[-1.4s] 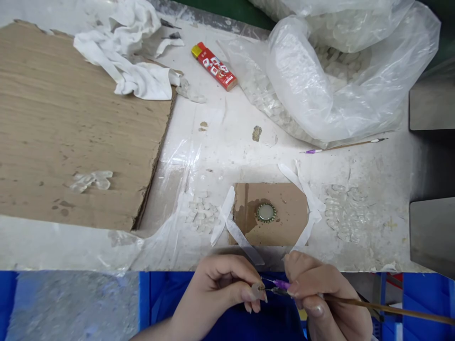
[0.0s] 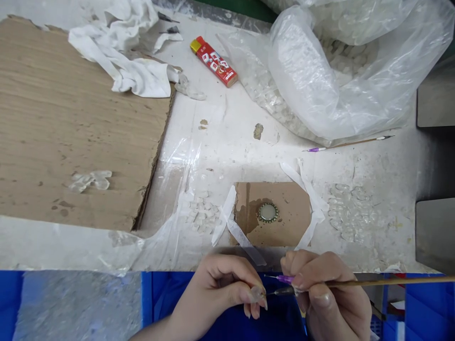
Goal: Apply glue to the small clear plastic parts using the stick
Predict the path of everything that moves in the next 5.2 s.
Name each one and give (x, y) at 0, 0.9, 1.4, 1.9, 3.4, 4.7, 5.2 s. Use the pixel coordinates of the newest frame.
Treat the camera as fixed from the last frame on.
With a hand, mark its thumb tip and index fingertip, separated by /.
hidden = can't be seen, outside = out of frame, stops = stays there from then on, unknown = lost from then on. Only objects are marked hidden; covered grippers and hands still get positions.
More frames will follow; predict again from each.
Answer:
wooden glue stick with purple and white tip: (341, 283) (339, 286) (391, 247) (352, 223) outside (321, 307) (324, 312)
small clear plastic block: (257, 294) (258, 293) (258, 299) (257, 305) (263, 287) outside outside
small clear oval plastic piece: hidden hidden hidden hidden (418, 244) outside outside
right hand: (320, 287)/(291, 295) (311, 288)/(288, 289) (359, 218)/(348, 211) (339, 206)/(321, 199) (396, 242)/(397, 239) outside outside

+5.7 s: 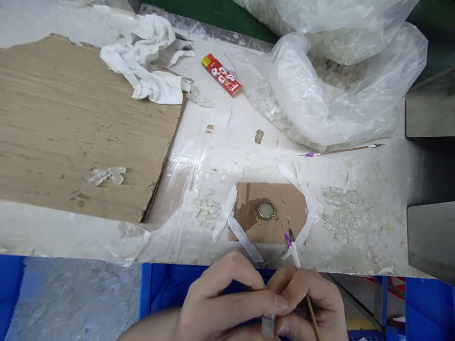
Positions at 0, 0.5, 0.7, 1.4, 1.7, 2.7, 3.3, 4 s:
wooden glue stick with purple and white tip: (306, 292) (333, 262) (317, 263) (316, 262) (314, 258) (308, 288) (300, 291) (316, 275)
small clear plastic block: (268, 327) (144, 214) (104, 177) stops
small clear oval plastic piece: (269, 317) (146, 214) (105, 179) stops
small clear plastic block: hidden hidden hidden hidden (219, 248) (235, 262) (238, 263) (240, 259)
right hand: (272, 338)/(275, 336) (391, 304)/(315, 241) (290, 230)/(285, 224) (282, 227)/(274, 226) (282, 228)/(276, 225) (281, 282)/(266, 274) (269, 280)/(259, 273) (283, 259)/(275, 251)

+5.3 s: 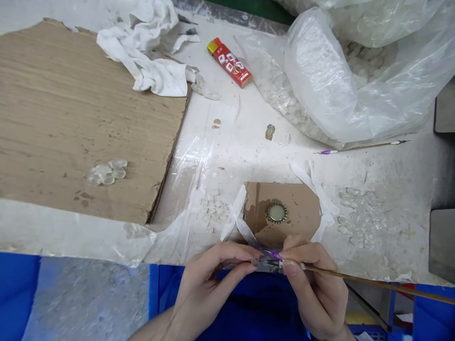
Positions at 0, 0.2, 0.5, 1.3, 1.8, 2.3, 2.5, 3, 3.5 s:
wooden glue stick with purple and white tip: (338, 275) (338, 277) (338, 275) (348, 275) (338, 268) (446, 311) (389, 274) (372, 304) outside
small clear plastic block: (255, 262) (255, 262) (255, 263) (253, 258) (253, 260) (254, 263) (255, 269) (265, 278) (272, 290)
small clear oval plastic piece: hidden hidden hidden hidden hidden hidden (351, 231) (320, 260) (282, 297)
left hand: (254, 259)/(259, 260) (249, 260)/(257, 263) (250, 262)/(258, 266) (252, 260)/(257, 253) (254, 257)/(256, 252) (254, 263)/(256, 262) (266, 275)/(258, 270) (273, 283)/(269, 281) (288, 302)/(281, 296)
right hand: (286, 259)/(277, 267) (284, 259)/(275, 266) (285, 260)/(276, 266) (299, 249)/(298, 247) (289, 256)/(275, 260) (429, 287)/(404, 253) (356, 239)/(352, 239) unknown

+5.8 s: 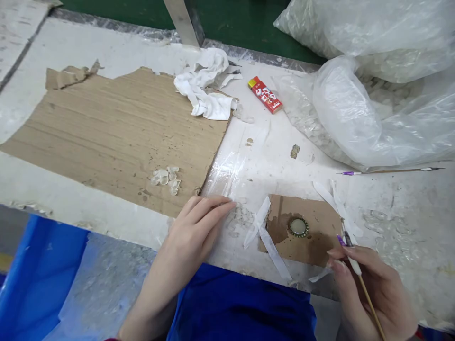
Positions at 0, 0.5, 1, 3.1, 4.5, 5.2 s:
wooden glue stick with purple and white tip: (364, 287) (378, 305) (376, 288) (387, 323) (376, 314) (380, 307)
small clear plastic block: hidden (236, 212) (272, 270) (285, 299) (287, 308) (286, 315)
left hand: (219, 211)/(239, 210) (228, 215)/(235, 213) (268, 265)/(281, 273) (291, 310)/(285, 297) (294, 318)/(290, 308) (288, 317)/(277, 301)
right hand: (332, 260)/(338, 249) (324, 260)/(317, 250) (324, 253)/(313, 245) (362, 315)/(343, 302) (328, 302)/(308, 300) (361, 300)/(332, 301)

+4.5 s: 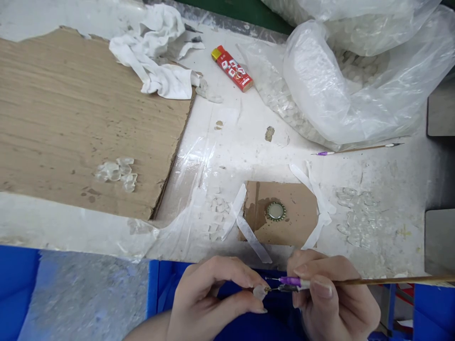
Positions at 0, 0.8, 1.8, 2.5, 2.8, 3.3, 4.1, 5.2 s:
wooden glue stick with purple and white tip: (345, 282) (348, 276) hidden (386, 310) (361, 315) (331, 318) (326, 303) (337, 279)
small clear plastic block: (259, 293) (260, 299) (258, 295) (264, 299) (284, 308) (281, 299) (277, 317) (159, 172)
small clear oval plastic piece: hidden hidden hidden (352, 249) (310, 300) (285, 297) (281, 307) (163, 171)
left hand: (268, 301)/(262, 293) (262, 301)/(250, 287) (262, 308)/(256, 299) (263, 302)/(266, 301) (300, 326)/(287, 314) (292, 319)/(286, 306) outside/(283, 294) (163, 185)/(151, 155)
right hand: (302, 278)/(283, 279) (332, 272)/(304, 278) unknown

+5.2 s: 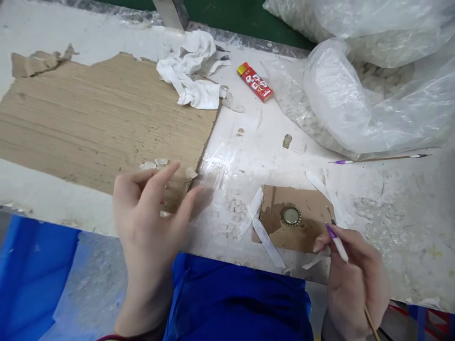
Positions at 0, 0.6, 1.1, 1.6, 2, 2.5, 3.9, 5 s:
wooden glue stick with purple and white tip: (357, 289) (368, 268) (370, 270) (382, 293) (380, 303) (375, 305) (432, 330) (406, 325)
small clear plastic block: (190, 173) (204, 171) stops
small clear oval plastic piece: (193, 173) (208, 169) stops
small clear plastic block: hidden (235, 247) (263, 275) (270, 273) (277, 280) (278, 281) (278, 281) (298, 302)
left hand: (191, 185)/(185, 158) (228, 242)/(234, 242) (268, 271)/(277, 275) (272, 270)/(274, 268) (285, 278)/(275, 275) (281, 277)/(276, 278) (284, 278)/(284, 285) (311, 307)/(304, 305)
right hand: (339, 255)/(334, 231) (309, 232)/(305, 227) (315, 238)/(312, 232) (346, 283)/(327, 274) (328, 296)/(309, 289) (319, 297)/(303, 284) (386, 306)/(363, 288) (364, 319)/(370, 324)

